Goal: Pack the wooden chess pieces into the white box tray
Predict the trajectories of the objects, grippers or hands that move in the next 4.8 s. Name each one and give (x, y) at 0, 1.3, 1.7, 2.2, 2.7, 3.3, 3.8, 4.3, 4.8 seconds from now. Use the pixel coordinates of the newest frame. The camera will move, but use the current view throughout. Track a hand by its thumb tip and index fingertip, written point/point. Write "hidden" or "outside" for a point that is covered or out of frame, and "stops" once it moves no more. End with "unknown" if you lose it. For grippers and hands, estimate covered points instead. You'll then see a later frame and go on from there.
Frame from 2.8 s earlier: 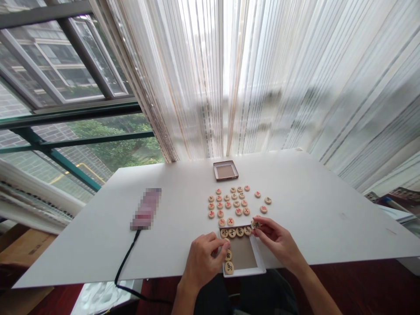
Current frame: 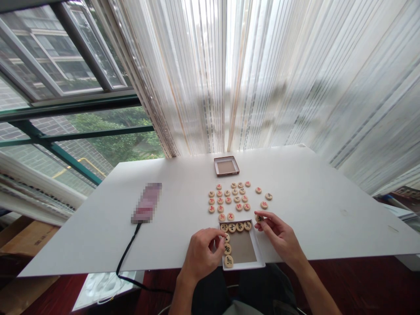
round wooden chess piece with black character: (259, 219) (238, 232) (236, 236) (235, 234) (245, 227) (236, 234) (235, 239) stops
left hand: (223, 240)/(227, 239) (238, 235)/(234, 229) (236, 234)/(236, 234) (234, 239)/(236, 231) (218, 237)/(223, 233) (227, 252)/(233, 248) (227, 254)/(230, 248) (224, 255)/(230, 245) (224, 254)/(230, 249)
right hand: (261, 221)/(256, 213) (243, 242)/(239, 229) (242, 242)/(234, 233) (240, 238)/(233, 231) (244, 229)/(244, 229) (238, 232)/(235, 237) (236, 237)/(235, 241) (237, 238)/(234, 242) (240, 242)/(236, 245)

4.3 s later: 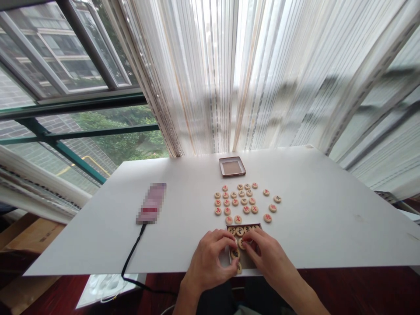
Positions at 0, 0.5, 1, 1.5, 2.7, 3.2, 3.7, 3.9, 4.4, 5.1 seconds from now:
left hand: (233, 259)/(239, 249) (232, 258)/(238, 253) (234, 255)/(240, 251) (232, 256)/(238, 250) (230, 249)/(236, 244) (229, 248)/(238, 246) (229, 248)/(237, 246) (231, 253)/(239, 247) (233, 259)/(239, 254) (231, 257)/(237, 254)
right hand: (246, 242)/(242, 246) (248, 246)/(244, 249) (245, 244)/(243, 247) (245, 249)/(242, 250) (249, 246)/(243, 243) (246, 242)/(237, 241) (248, 241)/(240, 239) (256, 237)/(248, 233) (246, 248)/(241, 243) (259, 239)/(252, 233)

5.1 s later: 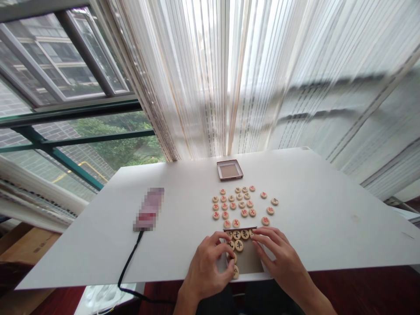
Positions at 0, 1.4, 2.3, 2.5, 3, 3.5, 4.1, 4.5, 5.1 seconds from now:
left hand: (229, 262)/(235, 259) (239, 246)/(242, 242) (227, 244)/(233, 243) (226, 247)/(233, 246) (223, 241)/(229, 240) (223, 241)/(229, 241) (228, 210)/(230, 209) (231, 195)/(231, 195) (238, 195)/(238, 196)
right hand: (257, 243)/(250, 237) (253, 239)/(247, 239) (254, 239)/(249, 237) (254, 238)/(249, 237) (255, 237)/(249, 235) (256, 238)/(249, 237) (261, 230)/(257, 229) stops

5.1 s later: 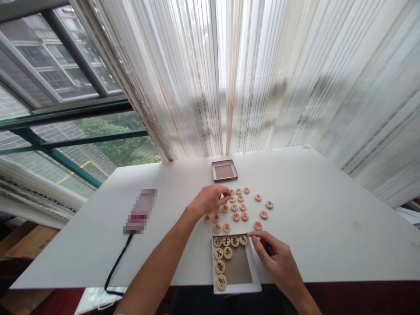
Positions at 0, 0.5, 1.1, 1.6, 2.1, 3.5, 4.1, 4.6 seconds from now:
round wooden chess piece with black character: (239, 191) (239, 191) (238, 191) (238, 192) (243, 192) (251, 233) (241, 237) (235, 242)
left hand: (230, 198)/(231, 199) (234, 192)/(235, 193) (242, 192)/(242, 191) (241, 192)/(240, 191) (243, 197)/(245, 191) (214, 245)/(217, 243) (229, 246)/(232, 237) (233, 247)/(236, 235)
right hand: (253, 239)/(249, 237) (272, 230)/(267, 224) (273, 230)/(268, 224) (273, 231)/(267, 227) (274, 230)/(269, 226) (252, 240)/(250, 227) (243, 244)/(240, 230) (239, 248)/(232, 233)

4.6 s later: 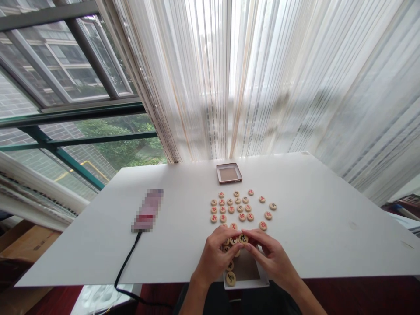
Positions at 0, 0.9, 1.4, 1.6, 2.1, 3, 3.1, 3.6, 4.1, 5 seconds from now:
round wooden chess piece with black character: (243, 240) (258, 232) (258, 233) (257, 233) (260, 233) (258, 232) (260, 231) (261, 236) (259, 234) (252, 241)
left hand: (241, 244)/(243, 233) (223, 242)/(226, 239) (222, 243)/(226, 240) (222, 242)/(226, 240) (223, 242)/(226, 239) (222, 242)/(226, 240) (222, 242)/(226, 239) (222, 243)/(226, 240) (221, 240)/(224, 237) (239, 253)/(245, 254)
right hand: (247, 245)/(240, 231) (261, 238)/(259, 228) (261, 239)/(257, 231) (260, 238)/(257, 227) (263, 237)/(258, 229) (260, 237)/(255, 228) (262, 236)/(257, 226) (259, 241)/(260, 238) (261, 237)/(258, 230) (255, 244)/(249, 245)

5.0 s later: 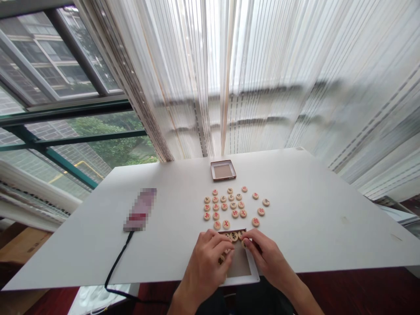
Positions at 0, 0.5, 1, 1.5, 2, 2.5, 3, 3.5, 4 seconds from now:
round wooden chess piece with black character: (244, 238) (253, 235) (254, 227) (250, 232) stops
left hand: (230, 250)/(236, 251) (211, 240)/(214, 238) (213, 238)/(217, 238) stops
right hand: (247, 240)/(241, 242) (257, 234)/(251, 231) (253, 233)/(252, 221) (253, 235)/(251, 229) (250, 236)/(250, 224) (252, 236)/(251, 230) stops

